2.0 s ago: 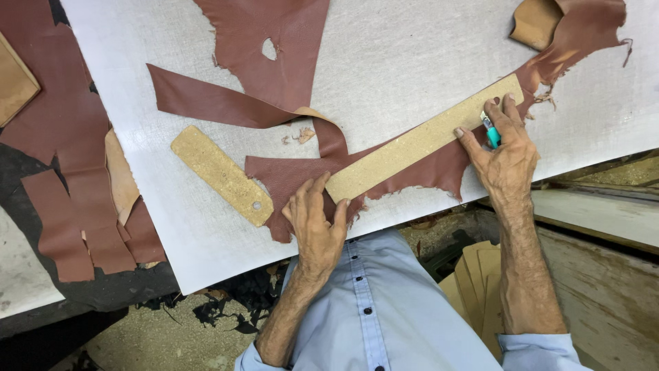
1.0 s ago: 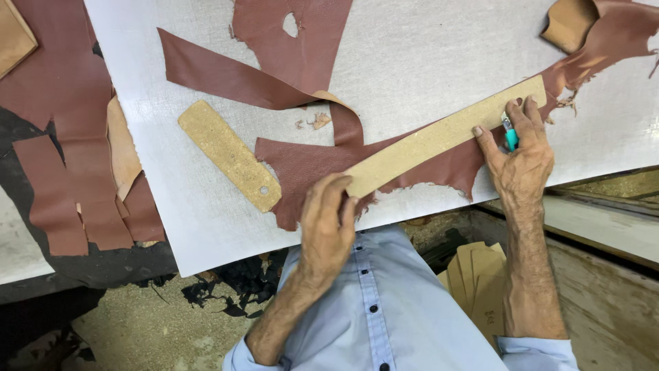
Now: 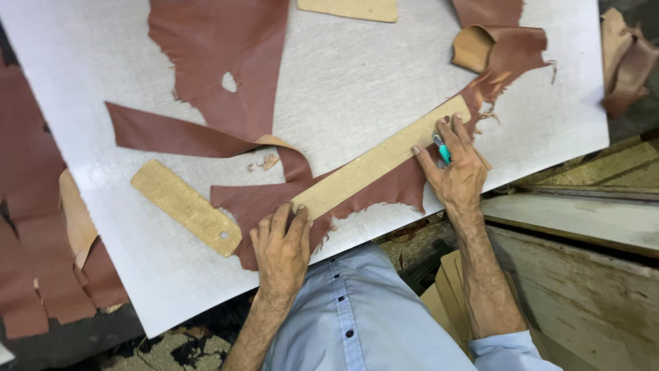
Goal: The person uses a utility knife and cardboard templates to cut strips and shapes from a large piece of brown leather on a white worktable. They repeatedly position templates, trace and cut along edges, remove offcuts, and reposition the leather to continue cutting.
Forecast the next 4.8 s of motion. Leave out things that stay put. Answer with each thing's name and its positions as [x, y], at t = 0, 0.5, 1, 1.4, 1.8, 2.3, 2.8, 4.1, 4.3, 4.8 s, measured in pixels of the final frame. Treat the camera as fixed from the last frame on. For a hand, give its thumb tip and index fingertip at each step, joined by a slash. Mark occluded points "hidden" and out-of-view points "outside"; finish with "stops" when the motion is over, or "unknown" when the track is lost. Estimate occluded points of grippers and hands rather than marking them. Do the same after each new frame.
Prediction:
teal utility knife: [443, 150] [436, 150] [471, 191] [483, 163] [451, 104] [472, 156] [328, 180] [442, 180] [360, 240] [343, 238]
left hand: [310, 225]/[303, 209] [304, 225]/[298, 209] [329, 228]/[316, 205] [427, 186]/[417, 151] [449, 177]/[434, 119] [452, 185]/[434, 121] [411, 229]/[359, 189] [372, 228]/[354, 188] [333, 197]/[360, 166] [341, 214]/[385, 160]
right hand: [416, 150]/[442, 122] [411, 152]/[437, 122] [463, 188]/[469, 172] [472, 155]/[482, 149] [458, 117]/[457, 103] [481, 167]/[479, 154] [352, 182]/[340, 171] [425, 181]/[424, 169] [352, 239]/[348, 221] [323, 235]/[323, 237]

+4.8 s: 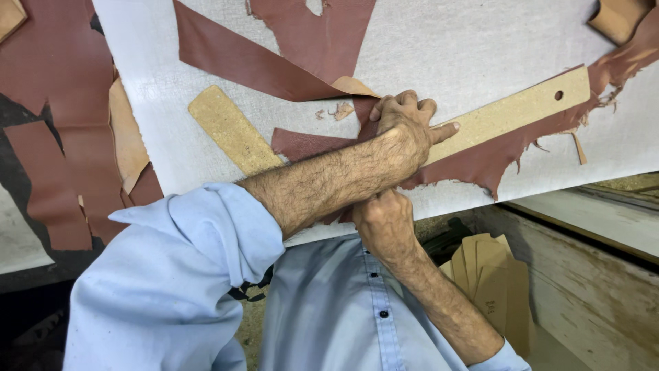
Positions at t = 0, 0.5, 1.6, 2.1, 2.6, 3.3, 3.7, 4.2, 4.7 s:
teal utility knife: [395, 208] [377, 203] [505, 148] [567, 122] [633, 147] [551, 95] [605, 73] [559, 100] [486, 176]
long narrow cardboard template: [479, 125] [479, 125] [479, 125] [479, 125] [479, 125] [430, 50] [420, 62] stops
long straight brown leather strip: hidden hidden hidden hidden hidden [457, 126] [467, 116] [481, 108] [496, 103]
thin ragged brown leather offcut: hidden hidden hidden hidden hidden hidden [471, 158] [471, 158] [509, 139]
left hand: [392, 181]/[454, 130] [388, 183]/[457, 127] [421, 155]/[450, 123] [458, 129]/[502, 106] [450, 147]/[494, 101] [385, 159]/[358, 110] [370, 164]/[328, 114] [390, 161]/[399, 143] [438, 144]/[447, 113]
right hand: [368, 200]/[369, 202] [391, 218]/[382, 200] [443, 176]/[433, 168] [503, 147]/[502, 142] [611, 145]/[635, 131] [526, 100]/[557, 75] [562, 81]/[570, 79] [531, 92]/[555, 76] [461, 179]/[458, 155]

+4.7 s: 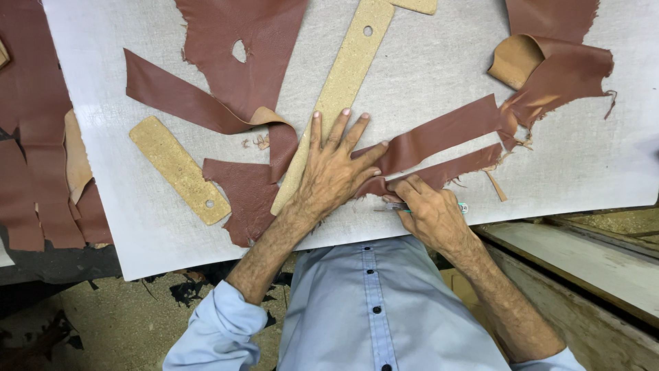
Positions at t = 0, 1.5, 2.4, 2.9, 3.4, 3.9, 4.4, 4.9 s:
teal utility knife: [422, 207] [473, 166] [410, 222] [265, 242] [266, 144] [334, 180] [381, 191] [518, 97]
long straight brown leather strip: [427, 139] [428, 140] [331, 228] [221, 268] [68, 137] [50, 161] stops
brown leather strip with angled end: [191, 103] [191, 103] [191, 103] [191, 103] [204, 104] [264, 145] [258, 145] [350, 129]
wide ragged brown leather offcut: [247, 198] [247, 198] [247, 198] [247, 198] [247, 198] [281, 224] [294, 228] [432, 176]
thin ragged brown leather offcut: [438, 173] [438, 208] stops
left hand: [378, 175]/[385, 146] [307, 174]/[291, 139] [322, 260]/[312, 226] [246, 273]/[243, 263] [100, 232]/[64, 222] [271, 189]/[288, 183] [172, 105]/[182, 96] [255, 161]/[255, 151]
right hand: [401, 209]/[396, 186] [453, 149]/[464, 153] [367, 210]/[372, 201] [239, 247]/[238, 229] [240, 133]/[244, 96] [302, 168]/[298, 174] [351, 208]/[346, 203] [473, 111]/[478, 104]

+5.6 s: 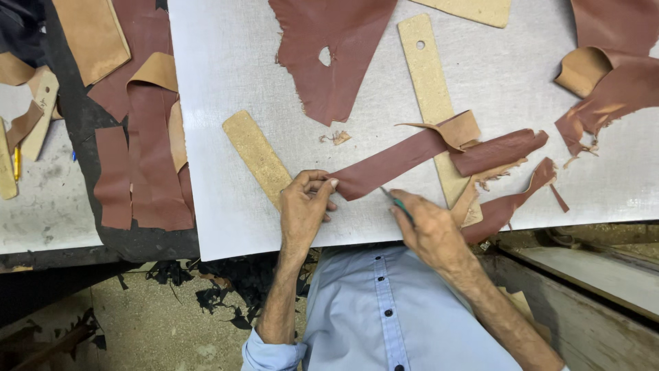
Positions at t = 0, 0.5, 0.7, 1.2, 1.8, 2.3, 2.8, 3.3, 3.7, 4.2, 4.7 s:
teal utility knife: [402, 207] [351, 178] [370, 189] [355, 179] [438, 228] [401, 210] [398, 151] [397, 151] [423, 199] [428, 223] [424, 226]
brown leather strip with angled end: [391, 162] [403, 159] [399, 163] [404, 159] [406, 156] [359, 175] [348, 183] [347, 184] [347, 186] [234, 190] [177, 142]
left hand: [333, 183]/[328, 177] [343, 184]/[338, 187] [343, 183]/[338, 186] [342, 180]/[337, 186] [378, 183]/[361, 170] [311, 208]/[295, 190] [309, 206]/[293, 192] [307, 207]/[292, 195] [312, 210]/[308, 198] [228, 194]/[235, 176] [199, 216]/[170, 203]
right hand: [397, 208]/[398, 191] [360, 195]/[357, 175] [371, 202]/[370, 184] [367, 204]/[362, 180] [430, 225]/[435, 211] [396, 207]/[398, 192] [400, 164]/[403, 148] [405, 169]/[402, 152] [417, 211]/[423, 193] [403, 213]/[415, 199] [400, 212]/[412, 198]

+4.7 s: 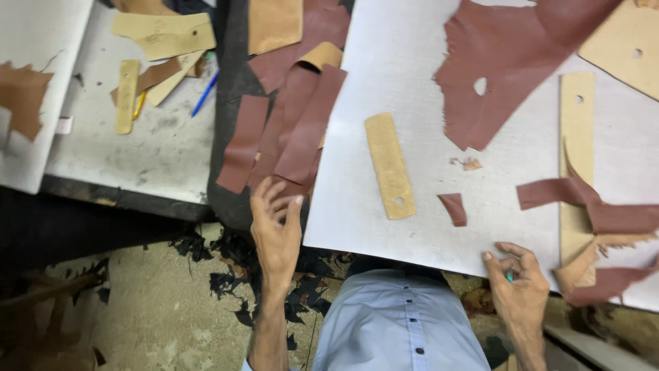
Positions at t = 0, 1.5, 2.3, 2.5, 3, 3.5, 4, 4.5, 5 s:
teal utility knife: [509, 276] [590, 274] outside outside outside [591, 281] [608, 276] outside outside
long narrow cardboard template: [578, 173] [578, 173] outside outside outside stops
large brown leather hide: [505, 57] [505, 57] [505, 57] [505, 57] outside outside [592, 144] [630, 146] outside
brown leather strip with angled end: [311, 126] [347, 120] stops
wide ragged brown leather offcut: [613, 218] [405, 206] [488, 261] [518, 308] hidden hidden hidden hidden hidden
thin ragged brown leather offcut: [608, 283] [608, 283] [616, 299] [609, 288] hidden hidden hidden hidden hidden
left hand: [298, 200]/[274, 179] [380, 221]/[366, 207] [458, 269]/[463, 255] [468, 296]/[479, 289] [406, 302]/[418, 278] [554, 262]/[538, 241] [485, 227]/[477, 222] [457, 214]/[438, 207] [515, 268]/[499, 207]
right hand: [485, 255]/[500, 244] [565, 277]/[590, 257] outside outside outside [577, 267]/[573, 256] [588, 260]/[597, 242] [648, 202]/outside outside

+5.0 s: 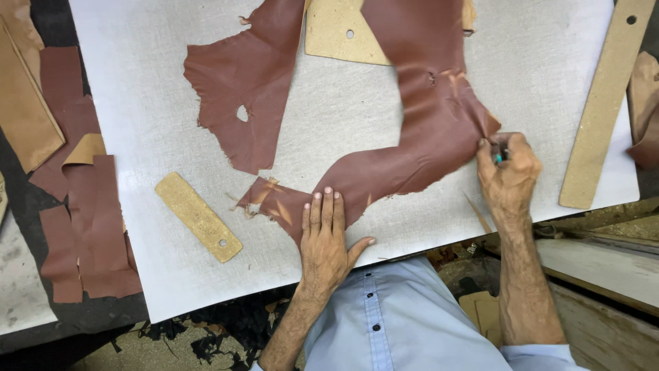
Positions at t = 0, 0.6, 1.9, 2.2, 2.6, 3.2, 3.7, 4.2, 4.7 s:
teal utility knife: [498, 156] [455, 191] [606, 150] [614, 170] [578, 201] [530, 203] [518, 222] [562, 182] [622, 128]
large brown leather hide: [432, 93] [439, 68] [443, 57] [417, 111] [414, 117] [371, 169] [363, 170] [326, 235] [329, 213]
left hand: [376, 241]/[338, 197] [371, 214]/[338, 167] [50, 181]/[47, 188] [132, 223]/[74, 227] [288, 196]/[257, 161] [256, 243]/[234, 229] [255, 174]/[242, 181] [141, 205]/[160, 195] [137, 180]/[141, 169]
right hand: [490, 140]/[492, 144] [438, 185]/[450, 161] [585, 141]/[582, 144] [591, 154]/[618, 157] [565, 162]/[577, 168] [498, 189]/[530, 180] [505, 190]/[524, 179] [578, 189]/[576, 186] [620, 101]/[610, 99]

